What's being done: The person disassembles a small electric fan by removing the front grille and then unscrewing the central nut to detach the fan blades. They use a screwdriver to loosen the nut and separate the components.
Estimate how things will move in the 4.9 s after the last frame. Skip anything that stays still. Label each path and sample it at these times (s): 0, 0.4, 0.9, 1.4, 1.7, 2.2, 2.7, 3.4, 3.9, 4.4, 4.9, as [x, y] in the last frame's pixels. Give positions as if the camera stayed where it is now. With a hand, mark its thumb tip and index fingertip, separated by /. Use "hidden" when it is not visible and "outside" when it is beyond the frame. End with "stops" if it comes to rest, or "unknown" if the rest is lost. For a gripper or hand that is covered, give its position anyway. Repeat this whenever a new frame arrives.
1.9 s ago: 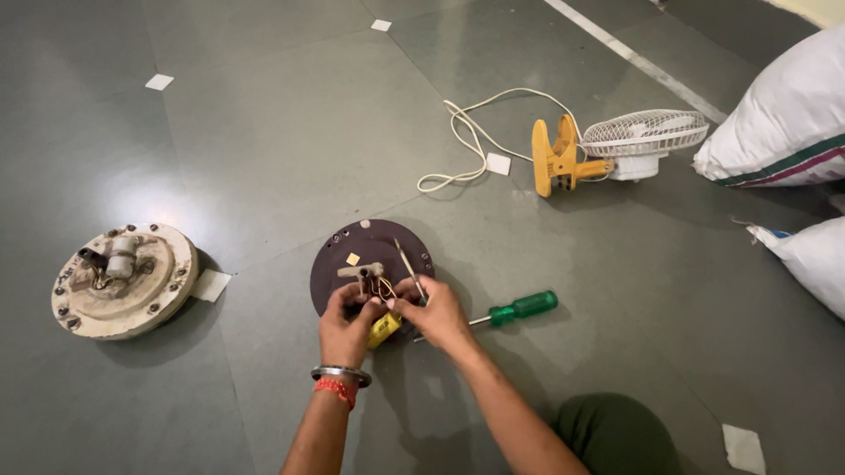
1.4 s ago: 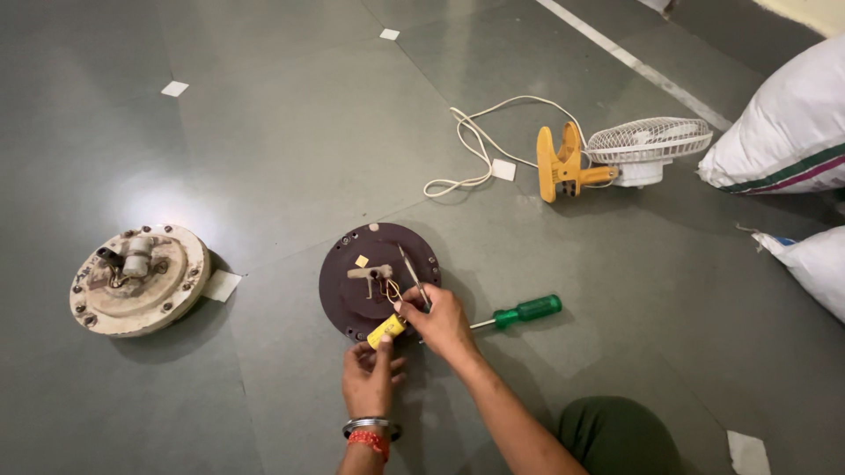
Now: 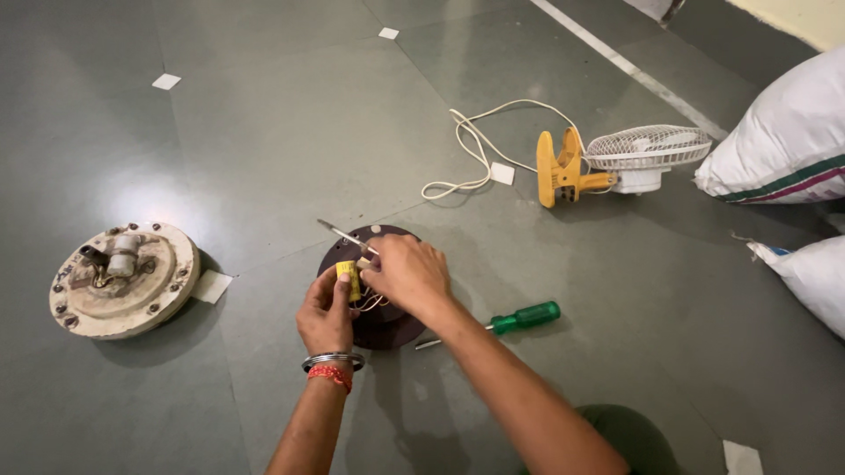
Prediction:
yellow capacitor: [349, 280] [347, 274] [346, 273] [344, 272] [348, 271] [349, 273] [358, 265] [362, 262] [364, 275] [358, 276] [367, 278]
small green-handled screwdriver: [359, 244] [360, 253] [363, 256] [364, 254] [370, 252] [374, 256] [379, 255] [379, 255] [375, 260] [376, 257] [394, 259]
left hand: [344, 276]/[338, 267] [342, 271]/[340, 264] [339, 268]/[341, 261] [335, 270]/[341, 258] [344, 270]/[345, 257] [352, 266]/[342, 255] [360, 265]/[349, 249] [365, 270]/[358, 243] [369, 296]/[359, 252] [359, 299]/[341, 262] [383, 302]/[361, 273]
right hand: [366, 272]/[375, 261] [367, 274]/[370, 262] [364, 276]/[364, 258] [363, 273]/[365, 260] [369, 271]/[368, 259] [369, 271]/[366, 258] [372, 271]/[379, 262] [377, 272]/[382, 256] [373, 280]/[377, 257] [363, 283]/[367, 252] [383, 280]/[379, 266]

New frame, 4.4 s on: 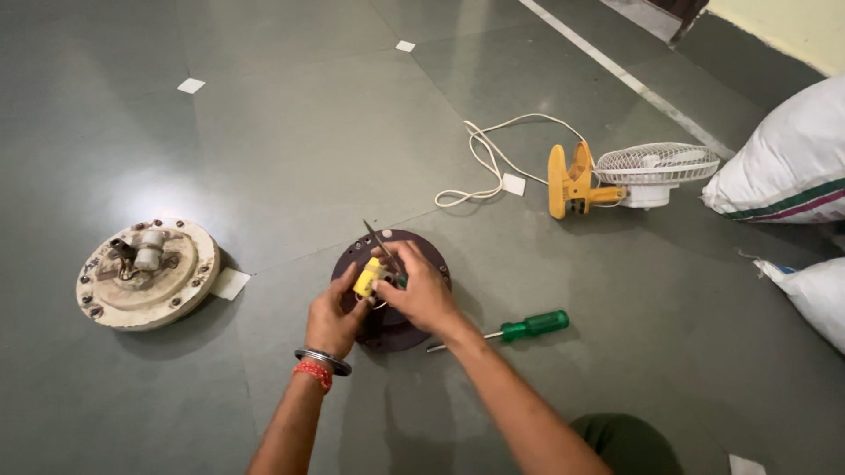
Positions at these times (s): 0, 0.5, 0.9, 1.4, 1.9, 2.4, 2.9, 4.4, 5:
yellow capacitor: [370, 277] [379, 280] [371, 293] [368, 289] [372, 290] [355, 284] hidden [365, 258] [365, 265]
small green-handled screwdriver: [389, 259] [407, 261] [403, 279] [402, 279] [425, 282] [411, 299] [416, 294] [396, 291] [413, 287]
left hand: [370, 300]/[354, 263] [394, 303]/[373, 274] [380, 320]/[378, 254] [381, 310]/[367, 258] [396, 322]/[354, 255] [376, 286]/[338, 260] [375, 274]/[352, 239] [382, 313]/[345, 283] [399, 334]/[342, 289]
right hand: [376, 283]/[381, 253] [396, 281]/[392, 267] [391, 297]/[383, 266] [388, 289]/[381, 270] [403, 291]/[409, 253] [391, 307]/[390, 289] [395, 303]/[408, 264] [395, 299]/[395, 261] [401, 292]/[399, 259]

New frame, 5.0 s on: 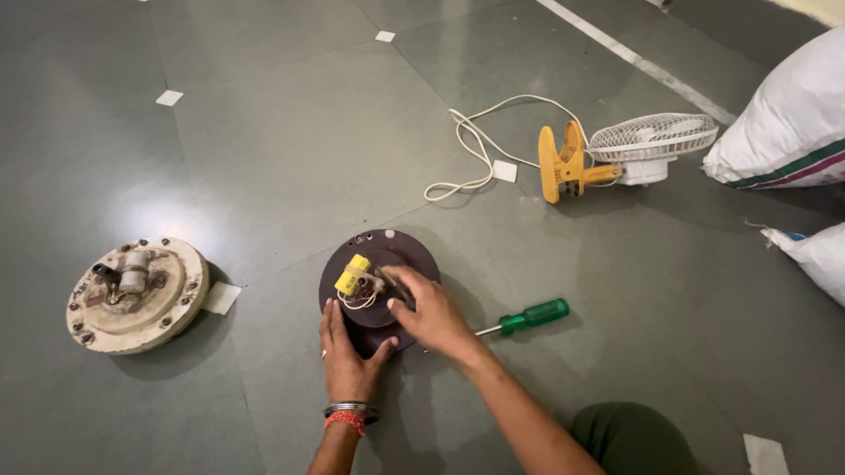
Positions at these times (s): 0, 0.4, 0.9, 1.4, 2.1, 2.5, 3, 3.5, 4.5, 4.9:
dark purple ceiling fan motor: [379, 292] [377, 290] [381, 292] [383, 291] [381, 293] [380, 290] [371, 288] [300, 270] [255, 255] [263, 255]
yellow capacitor: [353, 274] [374, 267] [352, 285] [388, 298] [389, 287] [348, 285] [354, 262] [298, 241] [258, 256] [258, 256]
small green-handled screwdriver: [403, 294] [379, 319] [413, 285] [413, 299] [460, 270] [452, 300] [445, 299] [376, 278] [384, 205] [582, 141]
left hand: [395, 341]/[333, 299] [380, 338]/[330, 297] [392, 344]/[333, 302] [393, 347]/[337, 301] [393, 345]/[334, 301] [339, 335]/[315, 328] [310, 324]/[313, 327] [234, 315]/[240, 316] [223, 307]/[219, 300] [231, 309]/[219, 300]
right hand: [390, 300]/[386, 266] [366, 323]/[363, 290] [403, 295]/[393, 284] [402, 294]/[397, 274] [442, 276]/[449, 260] [423, 290]/[430, 289] [418, 287]/[422, 285] [347, 265]/[352, 270] [366, 225]/[375, 214] [565, 169]/[586, 130]

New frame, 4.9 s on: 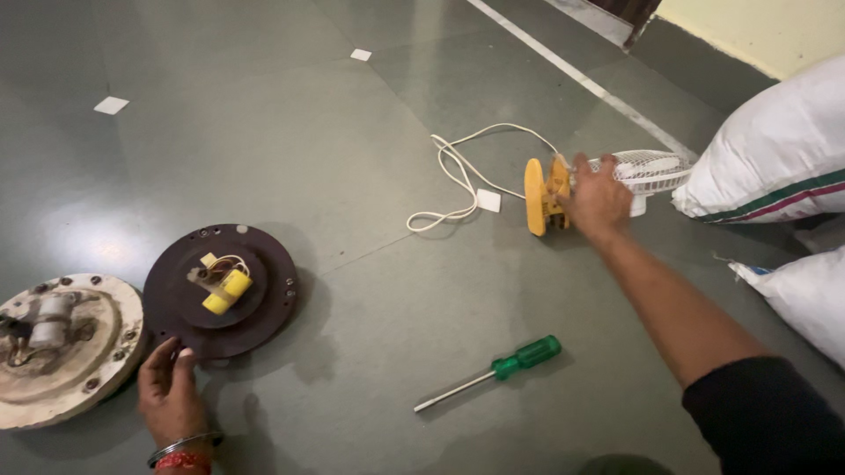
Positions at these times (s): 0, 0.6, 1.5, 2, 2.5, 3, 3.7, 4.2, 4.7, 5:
small green-handled screwdriver: [570, 172] [563, 204] [427, 313] [547, 270] [543, 267] [516, 275] [518, 278] [439, 319] [473, 297] [470, 309]
white fan with yellow clip base: [626, 187] [613, 187] [483, 262] [481, 261] [463, 253] [409, 270] [389, 289] [385, 293] [402, 230] [409, 233]
white mesh front grille: [647, 165] [634, 159] [504, 226] [503, 228] [482, 221] [415, 235] [377, 273] [372, 280] [402, 207] [412, 213]
left hand: [184, 353]/[170, 341] [197, 357]/[176, 349] [402, 333]/[388, 296] [423, 319]/[398, 266] [408, 356]/[404, 298] [409, 419]/[369, 362] [352, 384]/[317, 360] [426, 287]/[369, 201] [451, 201]/[419, 129] [466, 169]/[413, 139]
right hand: [553, 199]/[575, 161] [536, 216]/[572, 203] [408, 332]/[438, 287] [534, 239]/[534, 251] [531, 243]/[527, 245] [494, 281]/[484, 236] [483, 305]/[469, 233] [407, 334]/[408, 301] [452, 308]/[463, 279] [462, 326]/[468, 293]

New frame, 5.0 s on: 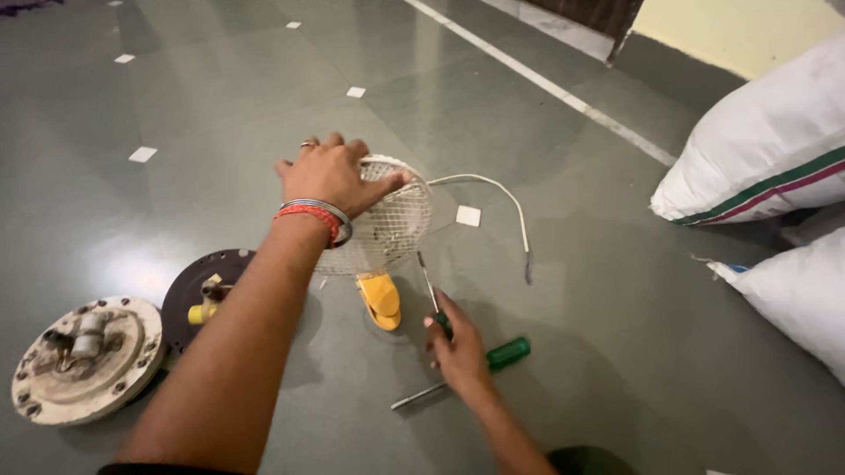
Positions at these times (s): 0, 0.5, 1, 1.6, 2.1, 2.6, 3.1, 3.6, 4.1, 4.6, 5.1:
small green-handled screwdriver: [437, 309] [440, 279] [414, 330] [473, 316] [452, 326] [459, 330] [464, 313] [477, 310] [461, 305] [450, 324] [450, 324]
white fan with yellow clip base: [374, 243] [361, 246] [362, 244] [369, 255] [387, 259] [393, 257] [393, 255] [396, 252] [396, 252] [396, 252] [400, 245]
white mesh front grille: [370, 224] [355, 229] [355, 227] [347, 240] [297, 447] [297, 447] [297, 447] [297, 447] [277, 414] [288, 256] [329, 245]
left hand: [405, 182]/[362, 160] [390, 172]/[356, 170] [383, 172]/[353, 167] [368, 196]/[380, 181] [403, 199]/[397, 186] [402, 201]/[407, 164] [389, 200]/[364, 159] [233, 450]/[198, 432] [203, 405]/[199, 407] [229, 267]/[203, 279] [361, 263]/[312, 255]
right hand: [428, 325]/[436, 295] [438, 302]/[447, 281] [417, 348]/[417, 323] [472, 330]/[481, 317] [455, 336]/[456, 322] [461, 336]/[461, 326] [469, 323]/[469, 311] [477, 320]/[484, 308] [459, 320]/[471, 300] [439, 301]/[473, 232] [361, 318]/[424, 238]

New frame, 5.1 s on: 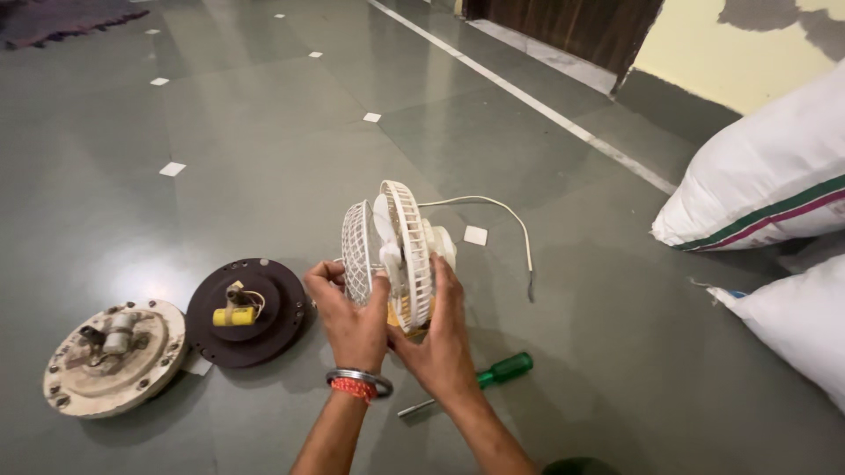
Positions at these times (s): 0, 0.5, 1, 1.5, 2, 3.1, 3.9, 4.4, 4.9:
white fan with yellow clip base: [413, 264] [429, 259] [432, 253] [414, 272] [398, 271] [406, 277] [408, 274] [413, 275] [415, 269]
white mesh front grille: [359, 255] [379, 255] [388, 256] [386, 267] [367, 271] [388, 278] [391, 275] [400, 275] [403, 269]
left hand: [383, 274]/[340, 264] [391, 267]/[356, 239] [370, 264]/[355, 225] [326, 238]/[314, 238] [356, 231]/[352, 208] [357, 234]/[372, 216] [364, 235]/[375, 216] [397, 277]/[376, 212] [403, 290]/[380, 204]
right hand: [380, 323]/[440, 253] [386, 325]/[435, 259] [376, 299]/[432, 250] [416, 299]/[434, 243] [425, 258]/[458, 228] [416, 279]/[453, 260] [418, 280]/[456, 261] [430, 272]/[462, 257] [383, 314]/[451, 249]

